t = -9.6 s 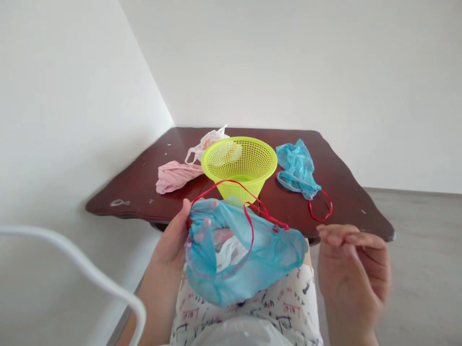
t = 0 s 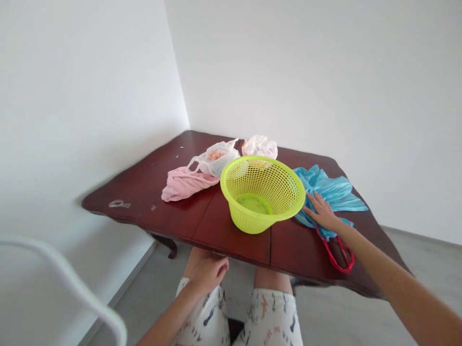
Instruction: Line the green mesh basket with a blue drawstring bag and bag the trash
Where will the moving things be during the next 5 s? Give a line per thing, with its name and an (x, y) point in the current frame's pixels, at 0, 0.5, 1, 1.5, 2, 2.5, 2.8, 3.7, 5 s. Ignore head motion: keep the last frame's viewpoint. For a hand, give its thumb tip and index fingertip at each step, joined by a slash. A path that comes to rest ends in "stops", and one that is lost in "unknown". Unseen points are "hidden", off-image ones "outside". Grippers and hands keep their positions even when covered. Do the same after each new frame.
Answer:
blue drawstring bag: (334, 199) (334, 200) (334, 200) (334, 200) (334, 200) (338, 202) (337, 203) (374, 234) (374, 234)
blue drawstring bag: (308, 183) (308, 183) (308, 183) (308, 183) (308, 183) (308, 183) (308, 183) (314, 199) (281, 296)
left hand: (222, 268)/(226, 272) (218, 268)/(221, 277) (234, 289)/(237, 296) (242, 314)/(253, 303) (216, 225)/(215, 212) (237, 225)/(230, 207) (236, 224)/(231, 208) (235, 224)/(232, 208) (246, 245)/(244, 257)
right hand: (303, 207)/(308, 193) (301, 208)/(304, 197) (299, 209)/(303, 198) (299, 210)/(303, 198) (299, 210)/(304, 198) (311, 212)/(310, 195) (323, 210)/(316, 197) (300, 220)/(302, 222) (310, 292)/(308, 281)

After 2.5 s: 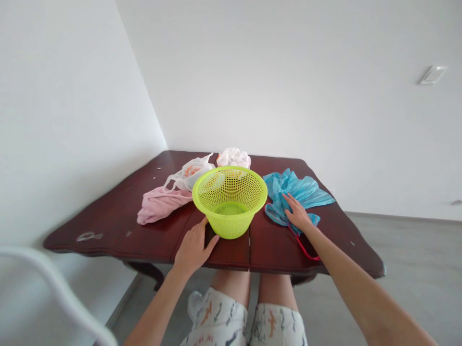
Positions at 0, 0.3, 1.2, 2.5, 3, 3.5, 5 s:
blue drawstring bag: (305, 197) (305, 198) (325, 216) stops
blue drawstring bag: (276, 192) (276, 192) (280, 197) (246, 286) (241, 247) (246, 109) (215, 159)
left hand: (216, 235)/(209, 219) (215, 235)/(210, 219) (214, 234)/(210, 219) (218, 249)/(220, 263) (171, 162)/(183, 165) outside (191, 87)/(190, 100)
right hand: (286, 210)/(283, 195) (295, 207)/(289, 196) (274, 219)/(277, 221) (287, 284)/(284, 274) (307, 203)/(307, 210) (327, 36)/(327, 53) (242, 162)/(237, 169)

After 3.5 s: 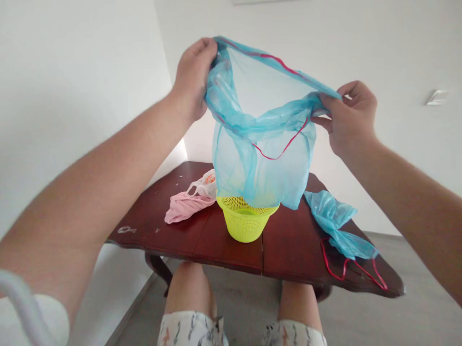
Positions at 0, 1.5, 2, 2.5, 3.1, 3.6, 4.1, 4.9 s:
blue drawstring bag: (263, 130) (237, 168) (273, 176) (266, 175) (252, 223) (245, 229) (250, 233) (252, 195)
left hand: (210, 45)/(222, 58) (226, 115)/(224, 124) (266, 134)/(265, 142) (243, 138)/(243, 147) (214, 204)/(211, 209) (212, 241)/(204, 243) (212, 243)/(208, 248) unknown
right hand: (323, 86)/(325, 95) (258, 171)/(254, 176) unknown

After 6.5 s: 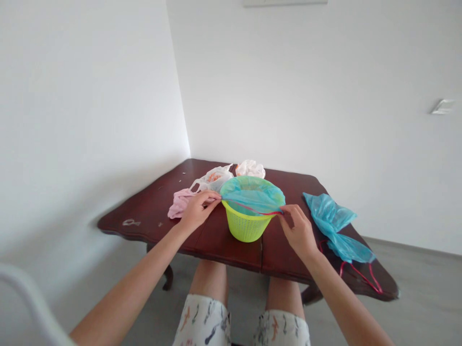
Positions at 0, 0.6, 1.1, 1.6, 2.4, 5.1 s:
blue drawstring bag: (253, 196) (252, 196) (252, 195) (253, 197) (255, 198) (252, 214)
left hand: (220, 199)/(220, 199) (224, 206)/(226, 202) (221, 212)/(221, 208) (228, 212)/(230, 213) (248, 228)/(244, 223) unknown
right hand: (282, 215)/(279, 210) (274, 228)/(263, 213) (275, 229)/(264, 211) (286, 261)/(297, 238) (283, 327)/(276, 318) unknown

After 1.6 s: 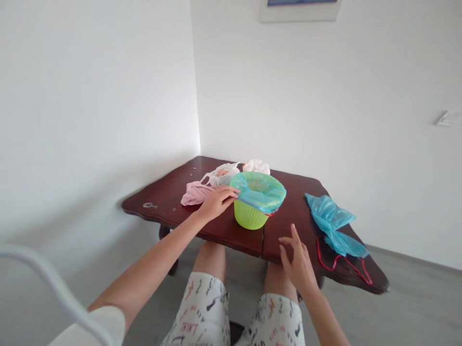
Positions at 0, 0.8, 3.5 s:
blue drawstring bag: (258, 191) (259, 193) (256, 207)
left hand: (236, 198)/(238, 199) (252, 215)/(249, 210) unknown
right hand: (284, 245)/(294, 225) (278, 305)/(272, 298) unknown

